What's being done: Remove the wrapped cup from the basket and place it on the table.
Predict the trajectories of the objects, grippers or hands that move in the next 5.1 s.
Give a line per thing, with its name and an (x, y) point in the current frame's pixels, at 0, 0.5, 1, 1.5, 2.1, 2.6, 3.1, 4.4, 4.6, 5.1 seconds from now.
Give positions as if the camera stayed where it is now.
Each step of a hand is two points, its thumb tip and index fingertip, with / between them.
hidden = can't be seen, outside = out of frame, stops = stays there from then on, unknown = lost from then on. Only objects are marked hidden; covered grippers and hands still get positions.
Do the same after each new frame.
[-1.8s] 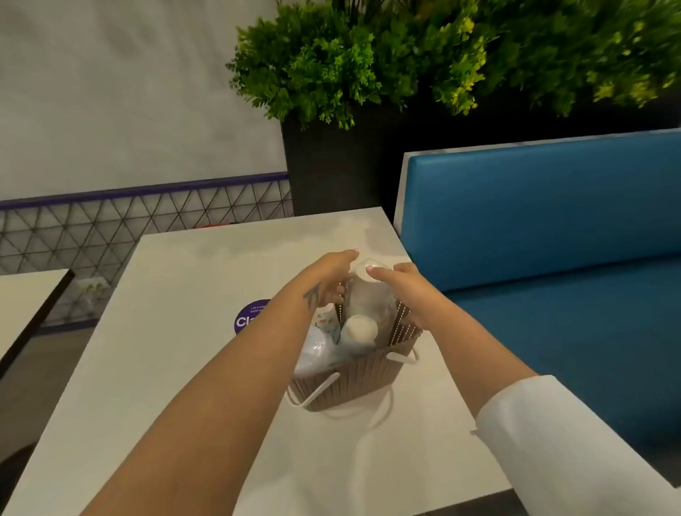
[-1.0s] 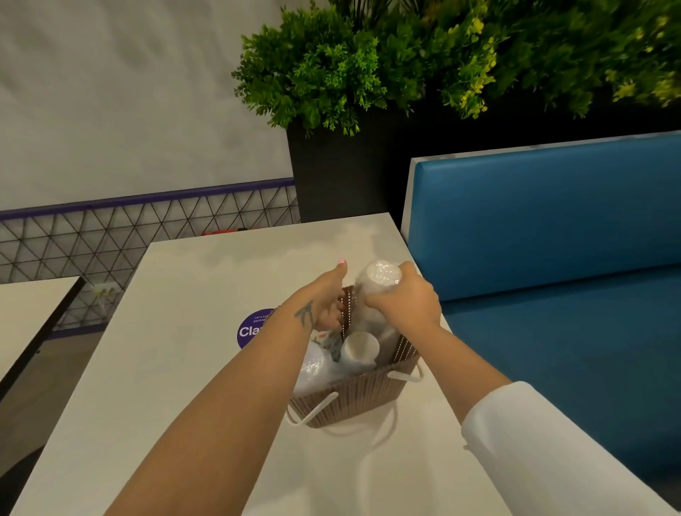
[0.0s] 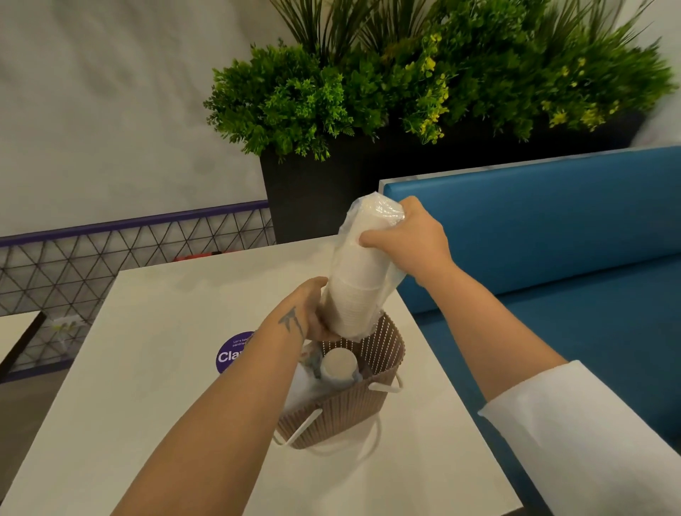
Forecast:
stack of plain white paper cups: (362, 266) (439, 218) outside hidden hidden hidden hidden hidden hidden hidden
clear plastic film wrapper: (362, 262) (440, 214) outside hidden hidden hidden hidden hidden hidden hidden
left hand: (342, 282)/(341, 305) (378, 242)/(398, 268) (675, 333)/outside unknown
right hand: (359, 235)/(390, 217) (450, 171)/(493, 136) outside unknown

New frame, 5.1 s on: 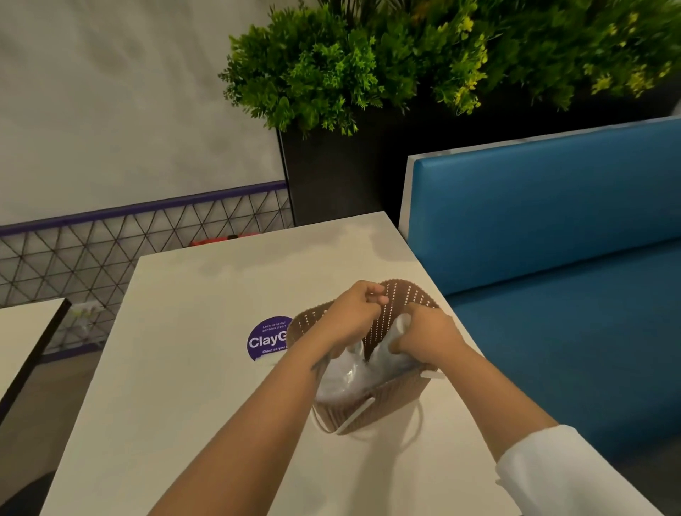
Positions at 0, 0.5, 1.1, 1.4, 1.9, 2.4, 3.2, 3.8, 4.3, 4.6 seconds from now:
wrapped stack of blue wave-patterned cups: (390, 349) (407, 318) (468, 268) (629, 304) outside hidden outside outside stops
left hand: (371, 307)/(382, 290) (382, 290)/(383, 297) (426, 255)/(438, 276) (565, 274)/(565, 301) outside outside outside outside outside (436, 265)/(440, 222)
right hand: (390, 343)/(403, 322) (410, 289)/(425, 265) (498, 231)/(522, 209) outside outside unknown

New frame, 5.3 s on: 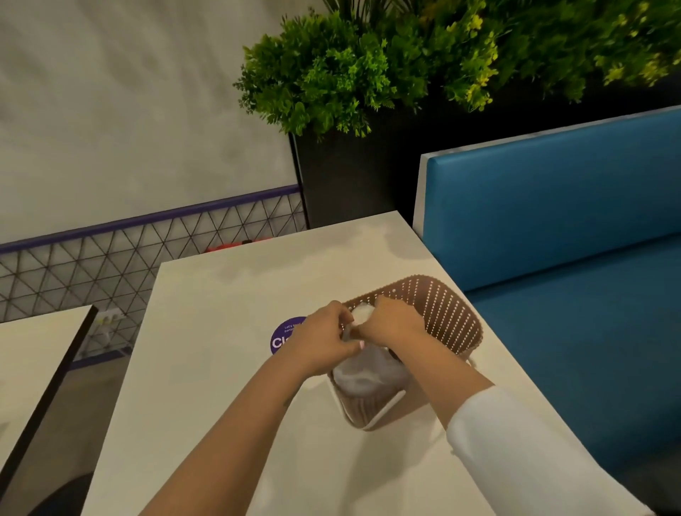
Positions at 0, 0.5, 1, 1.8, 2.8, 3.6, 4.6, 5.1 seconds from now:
wrapped stack of colorful printed cups: (362, 320) (389, 327) (408, 296) (637, 269) outside outside hidden hidden
left hand: (364, 342)/(353, 321) (366, 337)/(354, 317) (370, 300)/(371, 316) (565, 275)/(585, 282) outside outside (529, 245)/(558, 206) (350, 294)/(369, 274)
right hand: (353, 326)/(377, 309) (381, 305)/(407, 298) (413, 269)/(440, 266) outside outside outside (567, 240)/(575, 250) (357, 371)/(370, 348)

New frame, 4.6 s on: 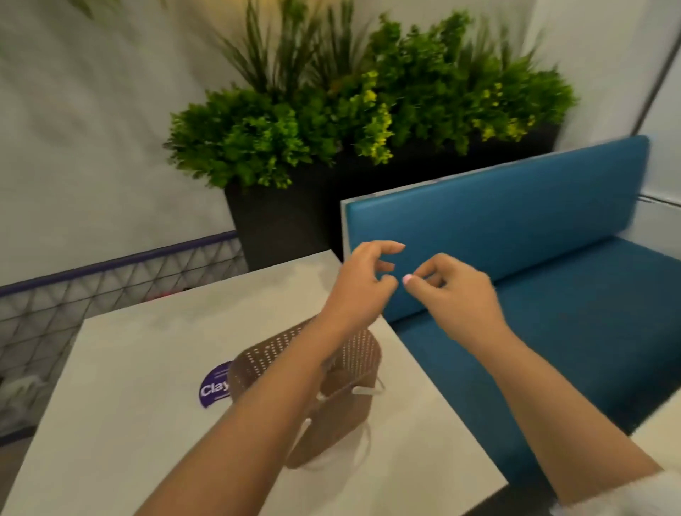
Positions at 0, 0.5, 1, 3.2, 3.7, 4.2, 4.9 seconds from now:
bag of translucent plastic lids: (278, 413) (278, 413) (290, 420) hidden (269, 411) (307, 330) (594, 340)
left hand: (384, 279)/(402, 247) (259, 334)/(277, 314) (255, 363)/(277, 336) (257, 360)/(265, 336) (265, 420)/(284, 358) (308, 337)/(295, 263) (606, 399)/(598, 301)
right hand: (404, 274)/(414, 281) (264, 407)/(285, 384) (283, 418)/(296, 412) unknown

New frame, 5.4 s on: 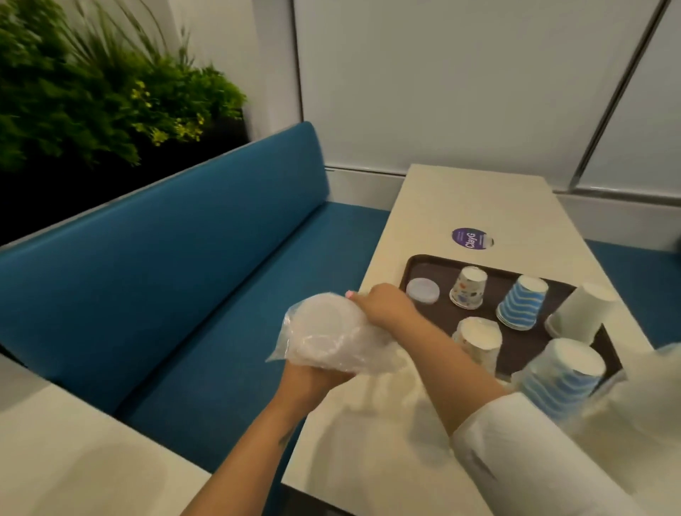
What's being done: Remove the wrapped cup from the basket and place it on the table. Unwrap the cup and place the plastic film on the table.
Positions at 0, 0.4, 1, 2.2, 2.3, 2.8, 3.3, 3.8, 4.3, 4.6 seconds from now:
stack of plain white paper cups: (644, 410) (644, 410) (644, 410) (644, 410) (644, 410) (644, 410) outside outside outside outside
clear plastic film wrapper: (646, 402) (646, 402) (646, 402) (646, 402) (646, 402) (646, 402) outside outside outside outside
bag of translucent plastic lids: (335, 335) (357, 364) (362, 348) (385, 353) stops
left hand: (360, 367)/(346, 331) (360, 396)/(356, 373) (379, 371)/(361, 349) (394, 259)/(394, 232) (415, 256)/(417, 227) (635, 303)/(649, 256) outside outside outside outside
right hand: (350, 289)/(364, 303) (379, 339)/(374, 353) (345, 319)/(350, 302) (406, 261)/(415, 236) (447, 253)/(457, 229) (658, 366)/outside outside outside outside outside

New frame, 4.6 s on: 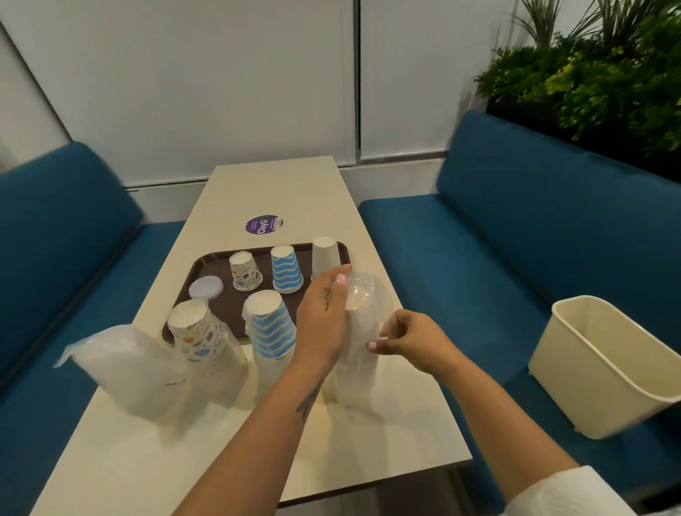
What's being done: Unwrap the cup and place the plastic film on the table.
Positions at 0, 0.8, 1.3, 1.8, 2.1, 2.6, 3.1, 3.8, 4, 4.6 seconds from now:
stack of plain white paper cups: (359, 343) (362, 334) (369, 306) (363, 333) (380, 337) (379, 323) (387, 335) (380, 348) (377, 351) (368, 336)
clear plastic film wrapper: (361, 335) (361, 332) (369, 302) (364, 326) (382, 331) (384, 318) (384, 319) (371, 320) (371, 313) (346, 238)
left hand: (348, 276)/(353, 266) (358, 306)/(322, 265) (327, 254)/(319, 250) (338, 258)/(323, 286) (368, 276)/(365, 279) (373, 394)/(352, 331) (326, 360)/(342, 356) (352, 362)/(343, 354) (343, 340)/(343, 341) (306, 251)/(316, 263)
right hand: (362, 344)/(382, 337) (401, 343)/(386, 355) (410, 336)/(404, 321) (393, 339)/(385, 346) (387, 356)/(378, 367) (383, 334)/(362, 341) (392, 343)/(366, 356) (407, 319)/(394, 336) (390, 346)/(398, 310) (348, 366)/(372, 314)

